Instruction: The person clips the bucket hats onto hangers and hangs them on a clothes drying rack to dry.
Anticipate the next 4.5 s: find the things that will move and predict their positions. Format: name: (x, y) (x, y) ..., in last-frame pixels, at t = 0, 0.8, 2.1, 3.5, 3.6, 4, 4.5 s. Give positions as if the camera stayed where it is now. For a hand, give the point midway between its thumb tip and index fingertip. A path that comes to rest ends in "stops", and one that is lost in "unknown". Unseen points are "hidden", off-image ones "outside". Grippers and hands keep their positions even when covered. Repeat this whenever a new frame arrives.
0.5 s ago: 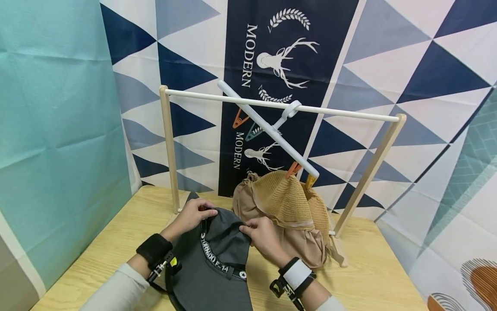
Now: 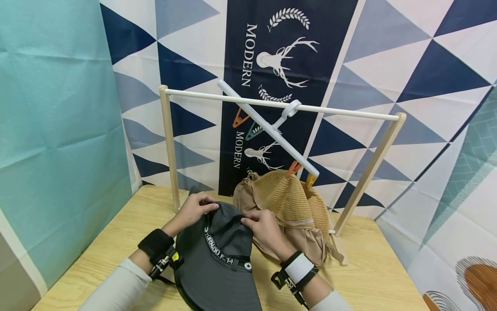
dark gray bucket hat with white lettering: (218, 252) (227, 240) (239, 219) (251, 196) (251, 195) (254, 192) (253, 190)
left hand: (225, 205) (228, 194) (233, 179) (237, 160) (238, 159) (241, 155) (245, 146)
right hand: (249, 220) (250, 205) (252, 186) (261, 160) (261, 158) (264, 154) (262, 151)

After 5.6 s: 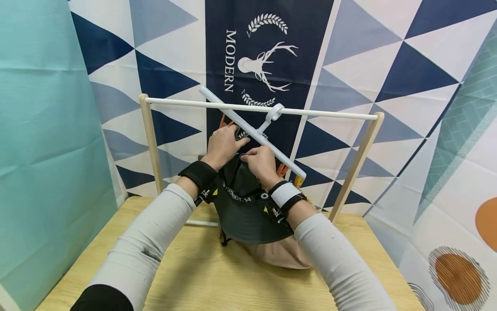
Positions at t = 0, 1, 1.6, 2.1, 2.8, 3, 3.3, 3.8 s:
dark gray bucket hat with white lettering: (245, 198) (238, 200) (233, 201) (235, 200) stops
left hand: (252, 136) (248, 139) (247, 140) (247, 144) (246, 148) stops

